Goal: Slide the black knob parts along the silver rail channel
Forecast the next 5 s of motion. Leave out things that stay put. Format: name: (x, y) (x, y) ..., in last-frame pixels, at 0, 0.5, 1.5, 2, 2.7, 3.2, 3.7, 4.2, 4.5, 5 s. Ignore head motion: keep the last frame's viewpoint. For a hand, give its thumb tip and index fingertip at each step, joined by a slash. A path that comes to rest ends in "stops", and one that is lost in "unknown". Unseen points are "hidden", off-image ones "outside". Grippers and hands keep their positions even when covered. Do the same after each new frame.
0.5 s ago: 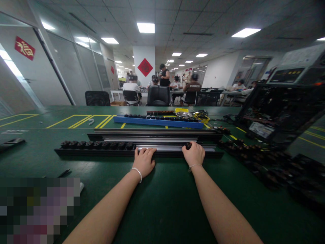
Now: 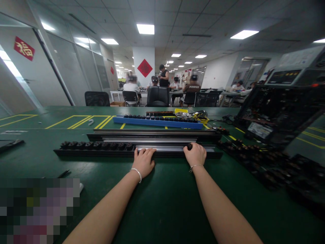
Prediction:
black knob part: (190, 146) (191, 146) (194, 146) (198, 146) (200, 146) (200, 146) (203, 146) (204, 146) (206, 147) (207, 147)
right hand: (187, 147)/(189, 146) (188, 147)/(191, 146) (192, 147)/(195, 144) (195, 147)/(198, 144) (197, 147)/(200, 144) (197, 147)/(200, 144) (199, 147)/(203, 143) (201, 147)/(204, 143) stops

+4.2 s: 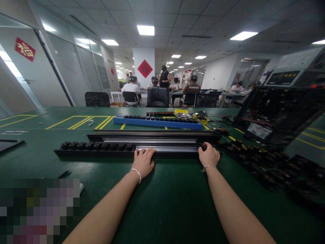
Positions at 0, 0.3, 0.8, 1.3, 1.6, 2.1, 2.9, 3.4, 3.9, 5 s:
black knob part: (204, 146) (205, 147) (207, 147) (208, 147) (209, 147) (211, 148) (212, 147) (214, 148) (216, 148) (220, 148)
right hand: (201, 148)/(204, 144) (202, 148)/(206, 144) (204, 148)/(206, 144) (205, 148)/(208, 144) (205, 147)/(210, 145) (206, 148)/(212, 146) (207, 148)/(212, 144) (209, 148)/(214, 144) (211, 148)/(215, 145) (215, 148)/(219, 146)

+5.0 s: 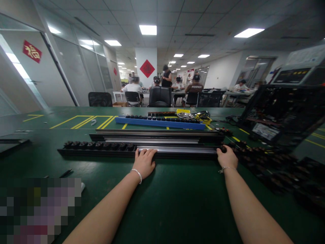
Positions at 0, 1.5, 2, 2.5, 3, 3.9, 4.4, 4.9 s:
black knob part: (223, 149) (227, 150) (230, 150) (230, 150) (233, 151) (241, 154) (245, 160) (243, 162)
left hand: (153, 162)/(157, 151) (153, 162)/(157, 152) (153, 162)/(157, 151) (153, 162)/(157, 151) (154, 162)/(158, 151) (153, 162)/(158, 152) (153, 162)/(158, 151) (142, 150)/(141, 143)
right hand: (218, 149)/(222, 147) (222, 149)/(226, 147) (223, 150)/(228, 149) (224, 149)/(229, 149) (226, 149)/(232, 149) (232, 151)/(239, 151) (236, 159)/(240, 158) (237, 162)/(239, 160)

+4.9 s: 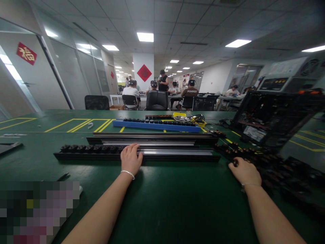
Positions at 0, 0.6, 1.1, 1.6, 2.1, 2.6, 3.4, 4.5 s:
black knob part: (129, 149) (129, 149) (132, 148) (133, 149) (134, 149) stops
left hand: (140, 152)/(139, 146) (130, 151)/(128, 147) (132, 151)/(131, 147) (133, 151)/(132, 147) (134, 151)/(132, 147) (134, 151)/(132, 147) stops
right hand: (230, 163)/(232, 161) (237, 164)/(238, 160) (200, 154)/(198, 152) (198, 153)/(197, 157) (193, 156)/(197, 157) stops

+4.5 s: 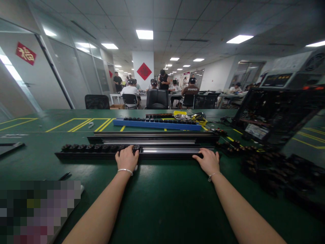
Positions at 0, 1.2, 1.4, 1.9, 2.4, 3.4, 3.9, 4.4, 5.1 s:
black knob part: (137, 148) (139, 148) (139, 148) (141, 147) (142, 148) (144, 148) (146, 148) (147, 148) (149, 148)
left hand: (137, 151)/(133, 147) (137, 151)/(135, 148) (138, 151)/(136, 149) (139, 151)/(138, 150) (139, 151)/(139, 150) (141, 152)/(141, 150) (143, 153)/(142, 150) (144, 154)/(144, 150) (145, 156)/(146, 150)

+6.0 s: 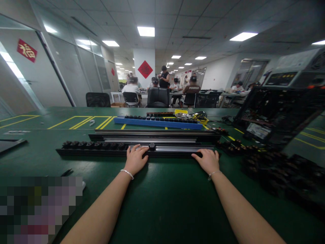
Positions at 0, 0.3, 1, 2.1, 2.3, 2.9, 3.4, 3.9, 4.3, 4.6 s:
black knob part: (152, 146) (153, 146) (154, 146) (157, 146) (157, 146) (159, 146) (160, 146) stops
right hand: (193, 153)/(196, 153) (193, 154)/(196, 153) (187, 155)/(188, 152) (154, 148)/(157, 145) (155, 148)/(158, 145) (157, 148)/(159, 146) (159, 148)/(161, 147) stops

